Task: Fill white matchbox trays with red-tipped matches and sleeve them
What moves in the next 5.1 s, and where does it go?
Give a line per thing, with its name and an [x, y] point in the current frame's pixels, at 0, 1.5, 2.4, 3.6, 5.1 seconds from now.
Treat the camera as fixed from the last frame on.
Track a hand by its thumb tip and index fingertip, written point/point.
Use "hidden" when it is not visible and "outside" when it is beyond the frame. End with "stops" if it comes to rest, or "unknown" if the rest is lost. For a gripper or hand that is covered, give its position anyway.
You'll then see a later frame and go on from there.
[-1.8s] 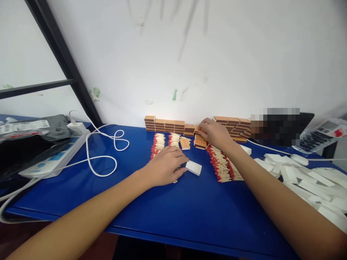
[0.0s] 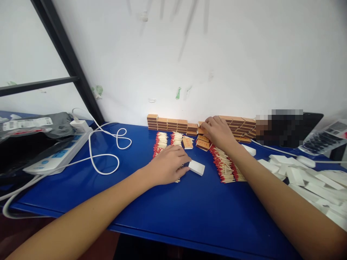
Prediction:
small stack of orange matchboxes: [201, 129] [201, 128] [201, 128] [193, 125] [193, 123]
right hand: [205, 131]/[201, 127] [206, 130]/[202, 131] [206, 129]/[203, 127] [197, 125]/[192, 120] [201, 144]/[208, 138]

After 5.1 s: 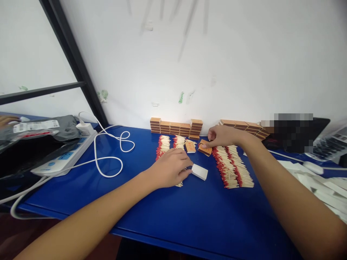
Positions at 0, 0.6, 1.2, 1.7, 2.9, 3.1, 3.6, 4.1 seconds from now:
pair of orange matchboxes: [205, 148] [205, 147] [206, 138] [203, 141] [232, 118] stops
orange matchbox: [190, 147] [190, 147] [190, 147] [190, 147] [190, 147] [190, 147] [189, 145] [211, 129]
right hand: [205, 148]/[212, 142] [209, 150]/[212, 147] [210, 145]/[209, 139] [206, 146]/[204, 138] [230, 121]/[233, 116] [227, 117]/[232, 115] [185, 146]/[198, 146] [220, 129]/[229, 128]

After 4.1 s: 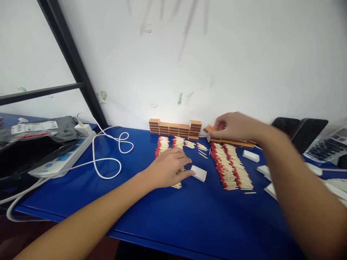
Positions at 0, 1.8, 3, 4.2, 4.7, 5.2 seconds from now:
white matchbox tray: [198, 173] [198, 173] [200, 173] [197, 167] [197, 166] [195, 162]
orange matchbox: [209, 130] hidden [250, 123] stops
red-tipped match: hidden hidden [203, 157] [203, 151] [201, 151] [200, 153]
left hand: [196, 175]/[193, 165] [195, 179]/[195, 159] [195, 178]/[195, 167] [193, 172]/[192, 164] [192, 171]/[191, 163] [191, 168]/[190, 159]

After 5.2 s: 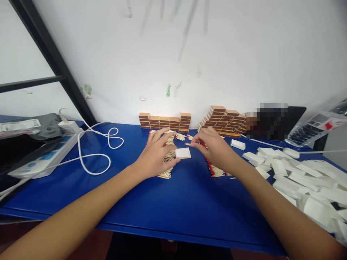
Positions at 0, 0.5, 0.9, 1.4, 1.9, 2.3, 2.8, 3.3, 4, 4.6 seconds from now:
red-tipped match: [188, 144] [181, 151] hidden hidden hidden hidden hidden hidden hidden hidden
red-tipped match: hidden hidden hidden [189, 140] [191, 145] [183, 146] hidden hidden hidden hidden
red-tipped match: hidden hidden hidden hidden hidden hidden hidden [191, 138] [191, 139] [180, 152]
right hand: [191, 143]/[193, 145] [184, 149]/[185, 154] [198, 136]/[198, 139] [193, 142]/[190, 141] [193, 144]/[194, 146] [188, 143]/[188, 145] [190, 140]/[189, 142] [192, 142]/[191, 139] [194, 139]/[195, 142] [182, 153]/[180, 155]

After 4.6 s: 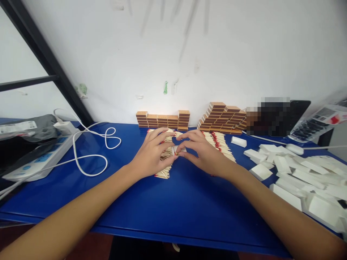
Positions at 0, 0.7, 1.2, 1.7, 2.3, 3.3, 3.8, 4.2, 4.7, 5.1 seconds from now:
red-tipped match: hidden hidden [191, 137] [191, 144] [192, 145] [195, 144] [191, 138] [191, 137] [180, 144] [180, 149]
right hand: [181, 152]/[178, 154] [200, 132]/[198, 134] [194, 136]/[194, 137] [194, 143]/[195, 145] [194, 145]/[197, 148] [193, 137]/[194, 139] [190, 137]/[192, 138] [192, 135]/[193, 136] [185, 142]/[185, 144] [181, 148]/[181, 151]

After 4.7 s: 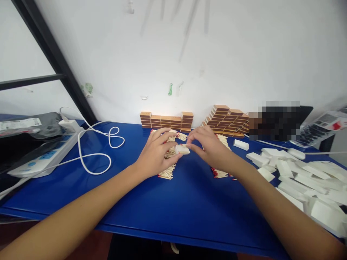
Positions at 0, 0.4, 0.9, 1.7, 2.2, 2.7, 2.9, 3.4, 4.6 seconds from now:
small bunch of red-tipped matches: [182, 136] [182, 136] [182, 136] [182, 136] [188, 138] [191, 143] stops
right hand: [189, 144]/[189, 145] [185, 149]/[185, 152] [184, 153]/[186, 158] [180, 138]/[181, 135] [187, 140]/[186, 138] [193, 145]/[194, 146] [194, 147]/[195, 147] [196, 149]/[198, 150] [199, 152]/[200, 153]

